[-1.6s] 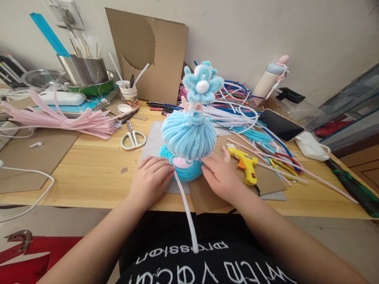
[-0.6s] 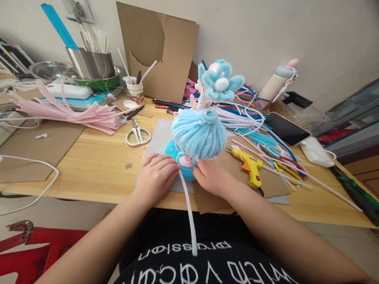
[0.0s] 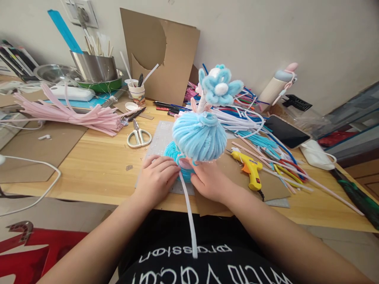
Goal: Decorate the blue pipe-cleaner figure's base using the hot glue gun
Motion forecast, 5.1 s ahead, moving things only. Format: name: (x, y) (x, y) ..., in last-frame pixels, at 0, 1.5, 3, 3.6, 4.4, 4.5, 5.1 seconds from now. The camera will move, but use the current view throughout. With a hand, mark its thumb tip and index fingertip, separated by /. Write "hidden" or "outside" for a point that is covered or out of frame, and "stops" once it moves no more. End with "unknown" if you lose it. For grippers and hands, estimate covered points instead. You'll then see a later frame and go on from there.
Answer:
white pipe cleaner: (189, 212) (189, 212) (189, 214) (190, 212) (211, 179) (211, 177) (208, 169)
right hand: (194, 173)/(184, 166) (211, 173)/(204, 162) (206, 168)/(207, 170) (197, 182)/(196, 177) (206, 177)/(201, 176) (207, 176)/(202, 175) (207, 169)/(206, 171)

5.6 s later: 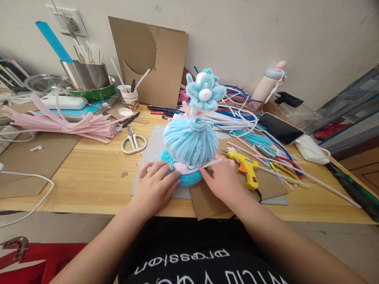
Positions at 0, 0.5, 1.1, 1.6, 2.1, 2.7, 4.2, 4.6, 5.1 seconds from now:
left hand: (177, 180)/(180, 174) (179, 185)/(184, 175) (179, 186)/(184, 175) (179, 185)/(185, 175) (179, 185)/(185, 175) (178, 185)/(185, 175) (182, 188)/(186, 174) (186, 192)/(184, 175) (195, 192)/(193, 171)
right hand: (203, 167)/(203, 170) (202, 166)/(204, 169) (199, 166)/(200, 167) (198, 166)/(197, 168) (197, 166)/(195, 168) (197, 162)/(193, 161) (195, 164)/(195, 160) (196, 164)/(194, 162) (195, 165)/(191, 157)

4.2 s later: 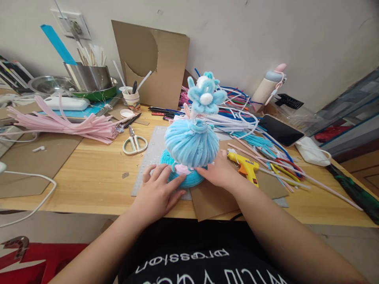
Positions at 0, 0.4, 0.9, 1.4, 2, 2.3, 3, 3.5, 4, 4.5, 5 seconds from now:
left hand: (182, 189)/(186, 175) (187, 193)/(185, 176) (195, 193)/(193, 172) (166, 175)/(166, 166) (178, 170)/(174, 166) (175, 171)/(177, 164) (180, 187)/(180, 171) (185, 187)/(187, 174) (180, 183)/(183, 174) (178, 178)/(177, 168) (180, 171)/(178, 170)

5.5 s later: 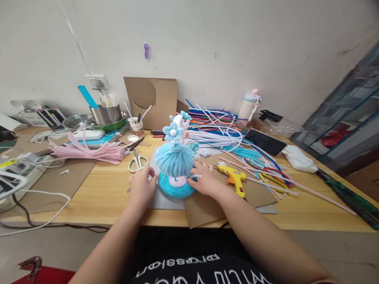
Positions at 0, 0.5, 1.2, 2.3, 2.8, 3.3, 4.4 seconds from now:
left hand: (156, 176)/(155, 176) (150, 172)/(149, 176) (185, 190)/(186, 179) (182, 180)/(181, 183) (170, 175)/(174, 177) (147, 164)/(149, 166) (180, 182)/(175, 183)

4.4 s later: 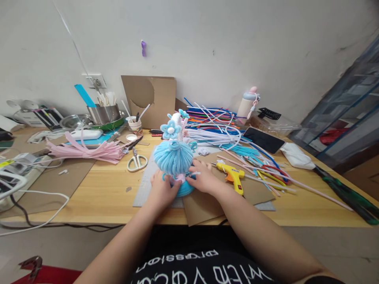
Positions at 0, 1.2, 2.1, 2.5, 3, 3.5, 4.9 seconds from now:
white pipe cleaner: (189, 175) (196, 173) stops
left hand: (179, 181)/(174, 182) (181, 182)/(185, 182) (187, 196)/(190, 190) (207, 213)/(206, 202) (207, 211)/(203, 205) (199, 212)/(195, 225) (183, 203)/(185, 206)
right hand: (187, 178)/(185, 175) (206, 187)/(199, 182) (213, 205)/(220, 195) (209, 209)/(214, 198) (204, 209)/(208, 198) (212, 203)/(212, 202) (212, 202)/(208, 203)

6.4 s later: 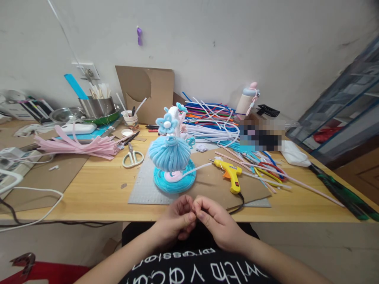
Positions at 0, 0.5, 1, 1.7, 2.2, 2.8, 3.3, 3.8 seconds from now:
left hand: (196, 214)/(193, 210) (195, 215)/(193, 209) (197, 217)/(193, 210) (190, 216)/(190, 212) (205, 215)/(202, 202) (209, 201)/(210, 197) (208, 195)/(208, 202) (209, 200)/(210, 197)
right hand: (196, 210)/(201, 220) (197, 216)/(199, 220) (200, 220)/(201, 222) (270, 183)/(280, 198) (230, 198)/(239, 194) (213, 194)/(219, 189) stops

